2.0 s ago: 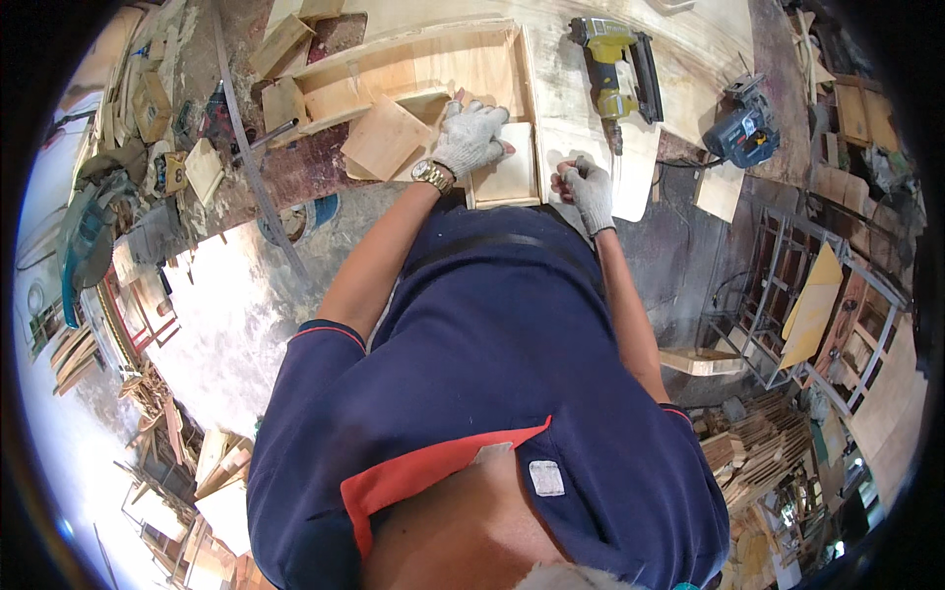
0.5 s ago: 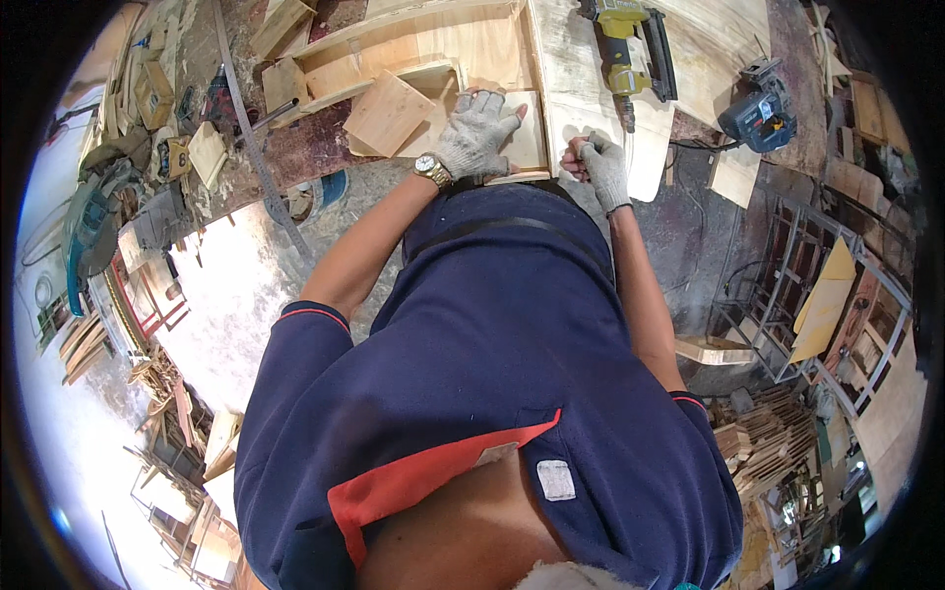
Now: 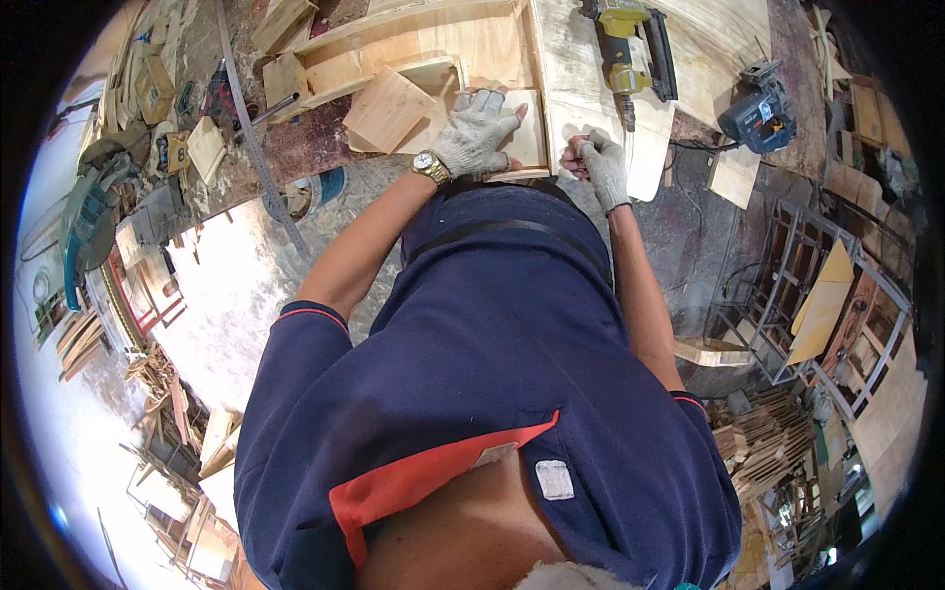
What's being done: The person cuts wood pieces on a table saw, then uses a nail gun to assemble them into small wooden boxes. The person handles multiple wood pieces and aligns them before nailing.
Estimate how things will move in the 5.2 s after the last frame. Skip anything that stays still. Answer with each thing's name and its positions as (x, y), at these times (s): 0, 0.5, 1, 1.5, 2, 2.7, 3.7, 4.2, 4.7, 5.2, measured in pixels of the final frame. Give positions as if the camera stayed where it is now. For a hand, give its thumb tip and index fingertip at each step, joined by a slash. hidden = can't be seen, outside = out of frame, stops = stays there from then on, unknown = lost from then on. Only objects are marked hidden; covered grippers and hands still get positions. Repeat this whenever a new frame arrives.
small square plywood panel: (514, 131) (512, 139) (503, 140) (499, 141) (480, 125) (504, 143) stops
left hand: (515, 162)/(524, 107) (502, 140)/(518, 107) (435, 104)/(427, 93) (465, 154)/(450, 156) (455, 159)/(444, 161) (473, 167)/(453, 160) stops
right hand: (575, 137)/(571, 143) (573, 139)/(569, 143) (574, 137)/(577, 133) (481, 114)/(490, 99) (482, 167)/(475, 149) (494, 115)/(491, 97) (493, 123)/(490, 98) (490, 106)/(488, 97) (495, 113)/(491, 101) (501, 119)/(497, 101)

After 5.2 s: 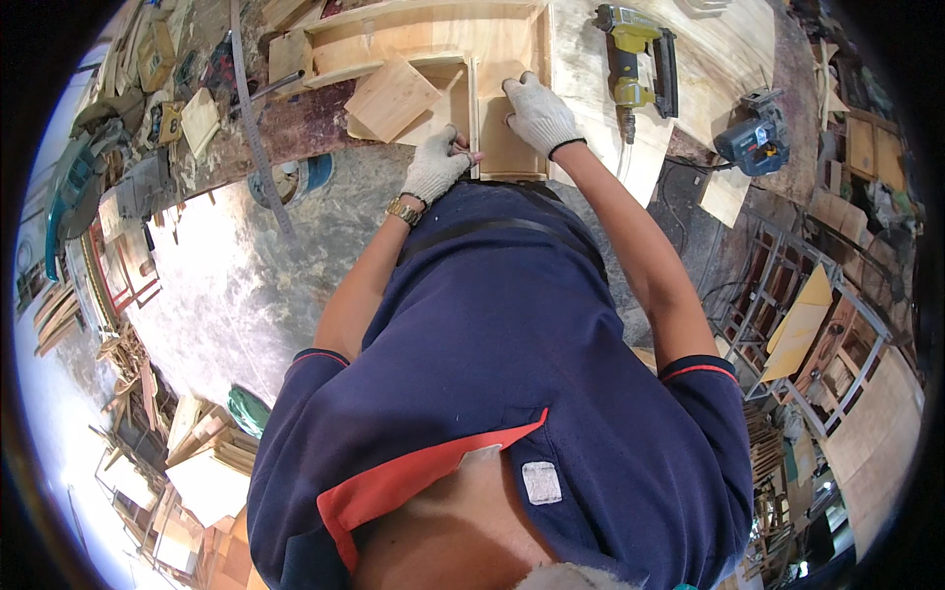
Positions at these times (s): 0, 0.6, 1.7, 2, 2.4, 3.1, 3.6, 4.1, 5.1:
small square plywood panel: (511, 139) (515, 142) (512, 108) (522, 102) (554, 99) (503, 77) (353, 108) (465, 46) (518, 72)
left hand: (481, 157)/(460, 150) (476, 150)/(453, 140) (507, 133)/(506, 76) (520, 122)/(517, 65) (553, 123)/(550, 68) (457, 60)/(446, 62) (300, 107)/(312, 108) (434, 14)/(437, 19) (482, 122)/(479, 72)
right hand: (512, 114)/(511, 96) (548, 99)/(559, 75) (550, 141)/(553, 142) (595, 95)/(610, 90) (705, 27)/(706, 23) outside outside (543, 87)/(543, 88) (548, 122)/(555, 81)

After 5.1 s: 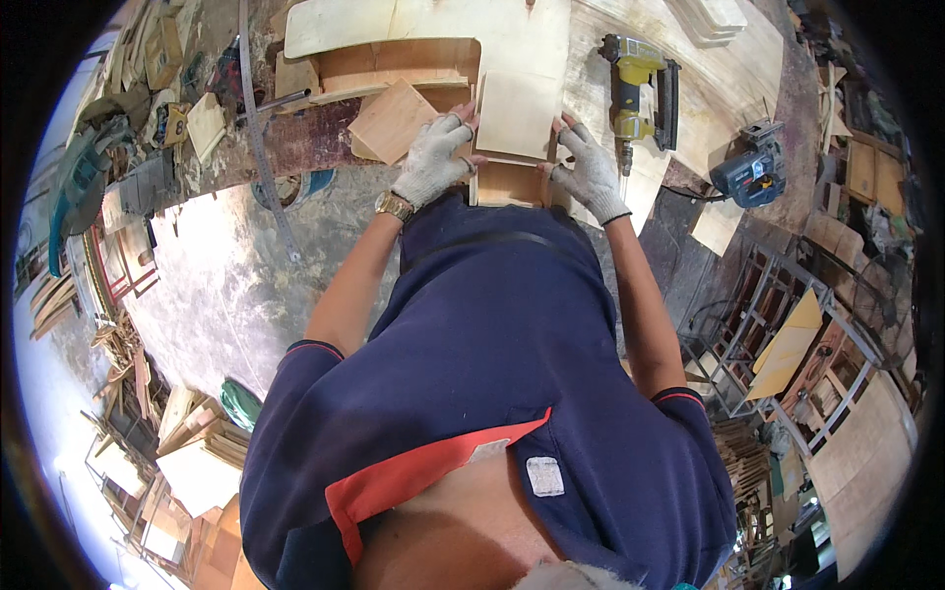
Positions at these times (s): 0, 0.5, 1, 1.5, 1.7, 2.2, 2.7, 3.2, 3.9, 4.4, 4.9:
left hand: (480, 163)/(479, 113) (476, 160)/(477, 121) (473, 167)/(475, 129) (470, 167)/(474, 128) (471, 166)/(475, 128) (473, 162)/(474, 128) (479, 147)/(472, 120) (475, 156)/(469, 133) (470, 161)/(469, 132) (475, 141)/(463, 122) (484, 136)/(471, 132)
right hand: (542, 165)/(553, 125) (541, 165)/(550, 125) (538, 170)/(548, 128) (537, 169)/(544, 132) (537, 169)/(543, 139) (539, 165)/(547, 131) (543, 153)/(551, 122) (542, 164)/(546, 131) (538, 165)/(542, 132) (553, 151)/(563, 131) (555, 142)/(564, 135)

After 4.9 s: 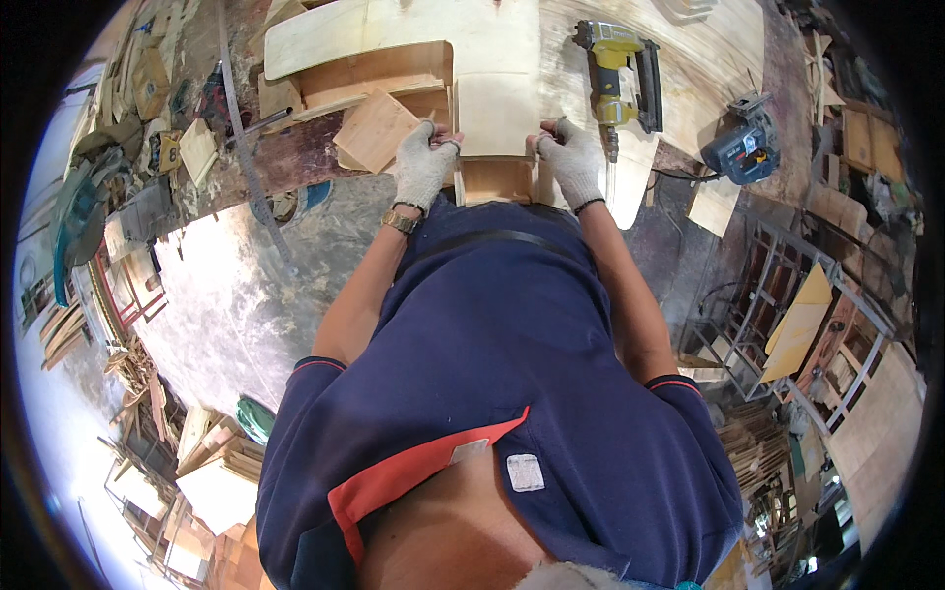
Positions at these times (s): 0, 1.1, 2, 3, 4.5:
small square plywood panel: (495, 115) (490, 139) (484, 136) (491, 134) (482, 141)
L-shaped plywood board: (475, 27) (434, 48) (451, 44) (461, 44) (445, 51)
left hand: (459, 138)/(447, 135) (471, 175)/(457, 164) (461, 168)/(435, 159) (474, 166)/(444, 153) (464, 172)/(436, 116)
right hand: (530, 137)/(541, 128) (529, 161)/(532, 151) (518, 159)/(533, 139) (526, 157)/(543, 139) (512, 183)/(518, 123)

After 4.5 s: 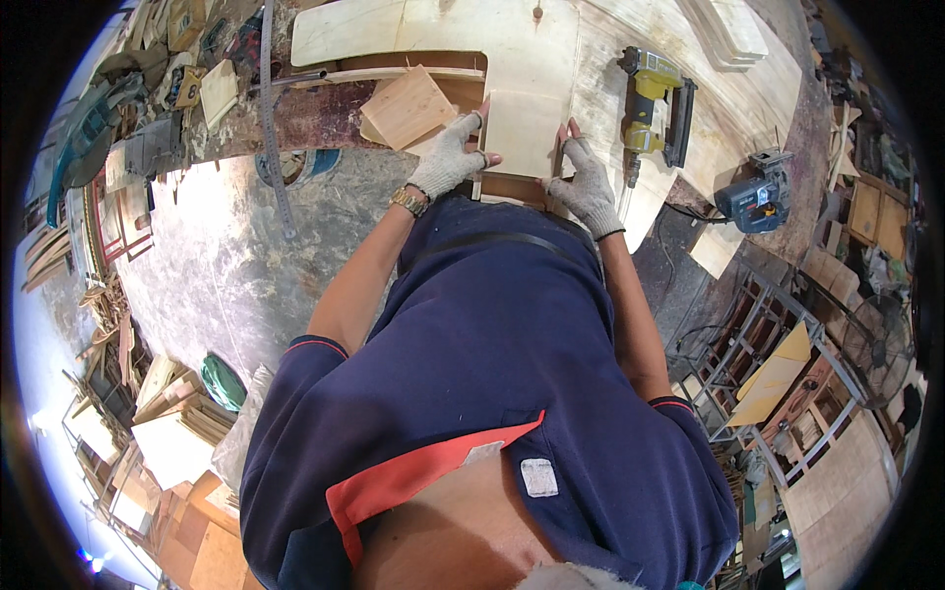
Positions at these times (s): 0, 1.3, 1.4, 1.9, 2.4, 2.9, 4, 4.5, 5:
small square plywood panel: (523, 134) (526, 133) (527, 133) (532, 134) (530, 135) (534, 135) (535, 130) (547, 114) (567, 101)
L-shaped plywood board: (509, 38) (513, 40) (516, 40) (525, 42) (522, 41) (522, 39) (521, 36) (530, 30) (561, 27)
left hand: (498, 160)/(483, 99) (506, 157)/(481, 115) (504, 158)/(482, 111) (508, 160)/(495, 108) (505, 161)/(491, 109) (509, 161)/(478, 115) (511, 152)/(475, 110) (506, 137)/(535, 117) (535, 147)/(569, 106)
right hand: (542, 182)/(561, 125) (558, 153)/(565, 154) (559, 154)/(567, 151) (551, 181)/(568, 132) (551, 183)/(567, 134) (558, 165)/(575, 144) (563, 150)/(571, 163) (580, 134)/(587, 152) (603, 121)/(603, 135)

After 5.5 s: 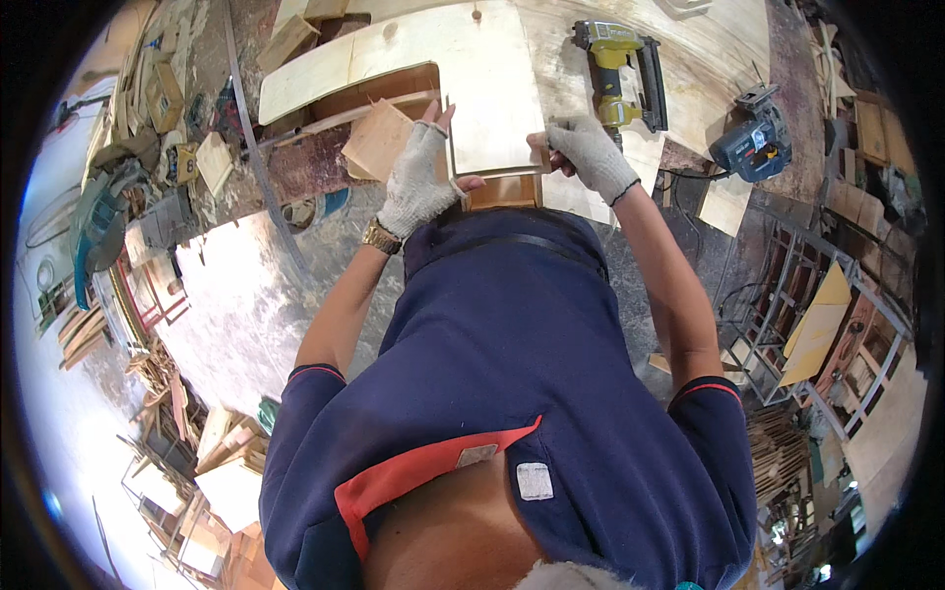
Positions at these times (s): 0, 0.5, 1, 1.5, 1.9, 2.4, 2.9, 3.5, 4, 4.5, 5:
L-shaped plywood board: (462, 46) (454, 58) (453, 62) (448, 62) (449, 62) (447, 62) (445, 61) (455, 60) (460, 58) (457, 60) (446, 61)
left hand: (486, 176)/(449, 106) (466, 182)/(443, 145) (467, 191)/(457, 147) (465, 192)/(462, 155) (465, 191)/(462, 154) (465, 191)/(461, 152) (465, 193)/(455, 151) (475, 189)/(465, 143) (476, 187)/(469, 145) (477, 189)/(473, 145) (489, 176)/(496, 147)
right hand: (529, 137)/(542, 148) (521, 153)/(541, 159) (521, 165)/(536, 135) (524, 185)/(510, 150) (524, 183)/(511, 150) (524, 183)/(510, 150) (520, 185)/(514, 150) (522, 182)/(526, 141) (527, 180)/(530, 143) (523, 169)/(538, 143) (516, 170)/(536, 164)

